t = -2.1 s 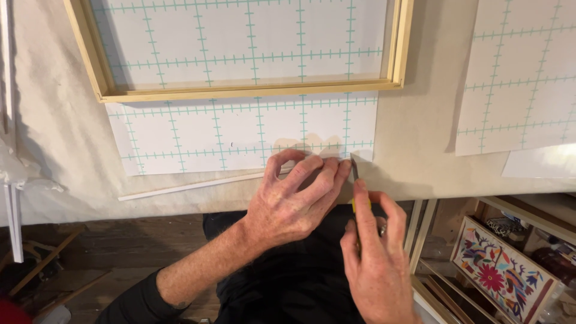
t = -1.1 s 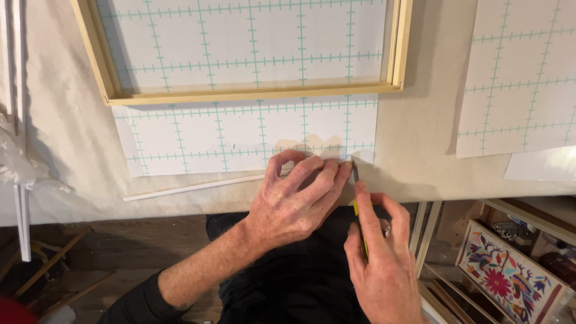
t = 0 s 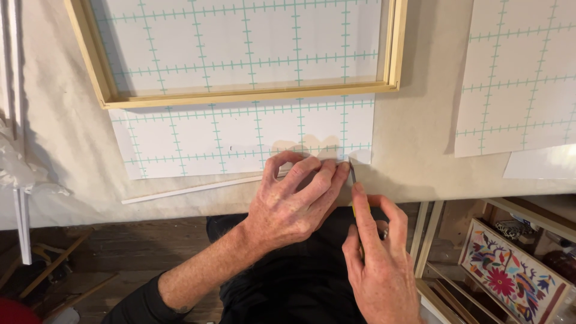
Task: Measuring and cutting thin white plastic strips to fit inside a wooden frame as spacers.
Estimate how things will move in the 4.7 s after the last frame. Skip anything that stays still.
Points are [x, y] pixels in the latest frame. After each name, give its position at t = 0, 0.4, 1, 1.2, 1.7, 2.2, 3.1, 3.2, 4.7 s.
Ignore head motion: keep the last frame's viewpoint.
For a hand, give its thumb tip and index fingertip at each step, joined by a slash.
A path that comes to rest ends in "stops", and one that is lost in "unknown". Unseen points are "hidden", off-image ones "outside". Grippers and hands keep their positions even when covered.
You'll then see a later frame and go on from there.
yellow and black utility knife: [357, 225] [366, 229] [355, 222] [369, 211] [390, 222] [439, 152] [188, 277] [135, 288] [234, 295]
thin white plastic strip: [239, 182] [238, 179] [238, 181] [238, 183] [235, 184] [231, 187] outside outside [81, 318]
left hand: [330, 192]/[342, 162] [333, 188]/[342, 163] [330, 190]/[342, 163] [329, 192]/[341, 163] [327, 192]/[341, 167] [330, 175]/[328, 164] outside outside outside
right hand: [352, 232]/[355, 187] [358, 236]/[369, 199] [349, 230]/[356, 186] [354, 231]/[355, 186] [368, 221]/[404, 178] [414, 149]/[449, 122] [214, 271]/[191, 272] [177, 302]/[128, 290] [195, 301]/[212, 270]

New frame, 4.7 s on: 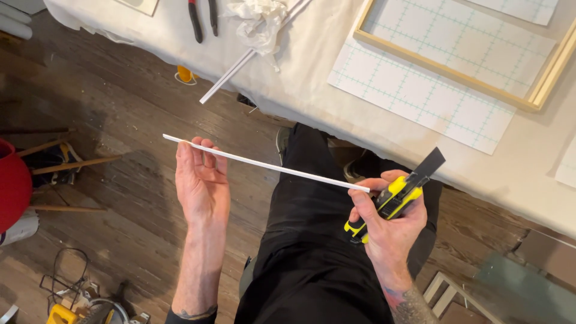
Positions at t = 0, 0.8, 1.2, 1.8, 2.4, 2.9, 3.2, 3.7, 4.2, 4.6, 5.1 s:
yellow and black utility knife: [394, 198] [389, 215] [397, 242] [386, 232] [382, 235] [381, 244] [385, 243] [388, 244] [414, 256] [415, 258] [433, 249]
thin white plastic strip: [266, 166] [318, 191] [341, 195] [345, 182] [344, 181] [347, 180] [341, 183] [307, 188] [316, 197] [309, 199] [377, 212]
left hand: [181, 149]/[189, 142] [338, 205]/[350, 190] [357, 218]/[359, 210] [370, 231]/[373, 222] [369, 232]/[372, 222] [369, 237]/[371, 227] [371, 238]/[374, 227] [374, 240]/[378, 226] [380, 241]/[382, 226] [382, 240]/[383, 228] [407, 226]/[410, 218]
right hand: [357, 192]/[384, 176] [352, 201]/[385, 184] [391, 236]/[397, 215] [382, 232]/[402, 226] [377, 229]/[399, 225] [375, 236]/[398, 227] [377, 234]/[400, 225] [385, 237]/[401, 229] [383, 233]/[402, 230] [383, 236]/[400, 232] [405, 232]/[421, 227]

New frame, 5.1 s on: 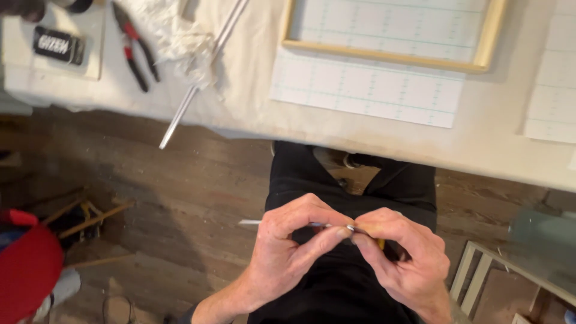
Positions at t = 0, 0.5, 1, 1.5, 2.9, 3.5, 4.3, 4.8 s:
yellow and black utility knife: [382, 244] [455, 244] [464, 215] [457, 176] [455, 167] [453, 168] stops
thin white plastic strip: [311, 224] [331, 172] [367, 111] [372, 104] [375, 103] [371, 103] [363, 105] [364, 107]
left hand: [344, 230]/[344, 222] [401, 172]/[408, 155] [426, 136]/[442, 121] [424, 137]/[446, 117] [426, 141]/[443, 124] [426, 142]/[444, 122] [423, 142]/[438, 120] [422, 142]/[439, 120]
right hand: [354, 233]/[364, 225] [487, 188]/[471, 179] [443, 221]/[477, 177] [441, 184]/[462, 153] [431, 185]/[444, 150] [427, 188]/[442, 150] [426, 184]/[441, 146] [426, 183]/[441, 147]

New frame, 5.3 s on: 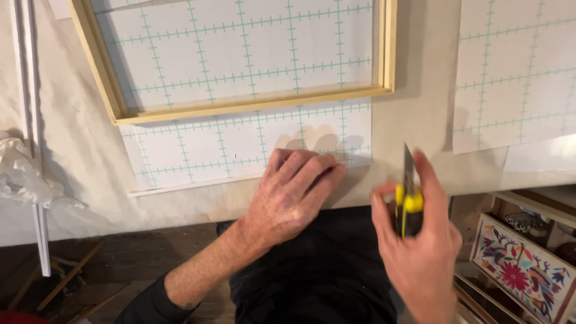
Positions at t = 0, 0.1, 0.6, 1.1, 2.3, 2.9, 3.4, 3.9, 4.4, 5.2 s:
yellow and black utility knife: [409, 205] [395, 186] [388, 170] [262, 299] [479, 160] [468, 165] stops
thin white plastic strip: [245, 178] [244, 179] [240, 182] [136, 281] [231, 180] [112, 318] hidden hidden outside outside
left hand: [325, 189]/[339, 166] [322, 189]/[339, 167] [325, 191]/[340, 168] outside [223, 177]/[220, 180] [162, 298]/[149, 266] unknown
right hand: [375, 199]/[421, 155] [370, 181]/[409, 139] [363, 172]/[381, 131] [260, 308]/[240, 288] [443, 175]/[441, 136] [344, 269]/[337, 253] unknown

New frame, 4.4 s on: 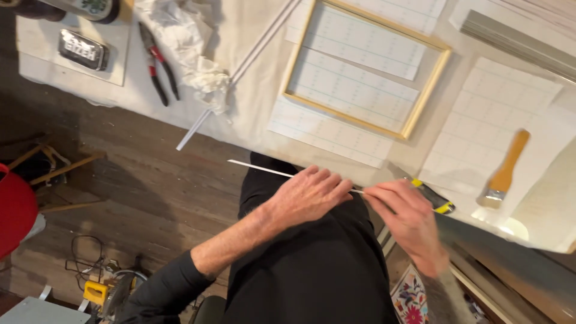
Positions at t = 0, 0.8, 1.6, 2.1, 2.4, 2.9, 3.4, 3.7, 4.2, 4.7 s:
thin white plastic strip: [301, 177] [289, 200] [295, 199] [330, 158] [359, 121] [352, 106] [351, 105] [351, 106] [363, 109] [362, 111]
left hand: [345, 199]/[336, 187] [263, 210]/[265, 203] [268, 197]/[272, 193] [323, 160]/[325, 147] [339, 144]/[355, 120] [330, 133]/[344, 108] [334, 130]/[343, 107] [321, 124]/[331, 103] [324, 120]/[335, 103] [324, 118]/[335, 104]
right hand: [370, 201]/[371, 191] [331, 209]/[335, 192] [375, 219]/[374, 201] [395, 187]/[393, 178] [415, 142]/[416, 135] [403, 125]/[403, 118] [400, 125]/[399, 118] [402, 126]/[402, 119] [410, 134]/[413, 123] [409, 139]/[413, 132]

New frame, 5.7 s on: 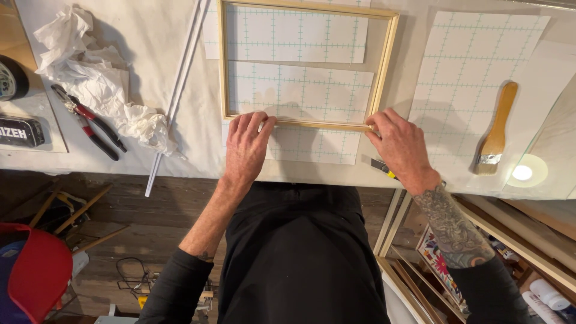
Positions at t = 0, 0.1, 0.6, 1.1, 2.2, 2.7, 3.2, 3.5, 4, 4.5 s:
light wooden frame: [305, 63] [305, 63] [305, 63] [305, 63] [305, 63] [305, 63] [305, 63] [305, 63] [302, 73] [293, 67]
left hand: [264, 132]/[271, 118] [265, 132]/[270, 118] [265, 130]/[270, 118] [249, 124]/[246, 118] [247, 123]/[241, 117] [247, 123]/[241, 117] [247, 124]/[241, 117] [242, 129]/[236, 118] [307, 146]/[294, 134] [294, 154]/[273, 136]
right hand: [366, 133]/[371, 126] [366, 133]/[370, 128] [365, 133]/[368, 128] [365, 134]/[367, 129] [266, 122]/[267, 119] [360, 131]/[365, 127] [360, 133]/[366, 129] [356, 136]/[362, 132] [279, 36]/[290, 10] [270, 37]/[283, 21]

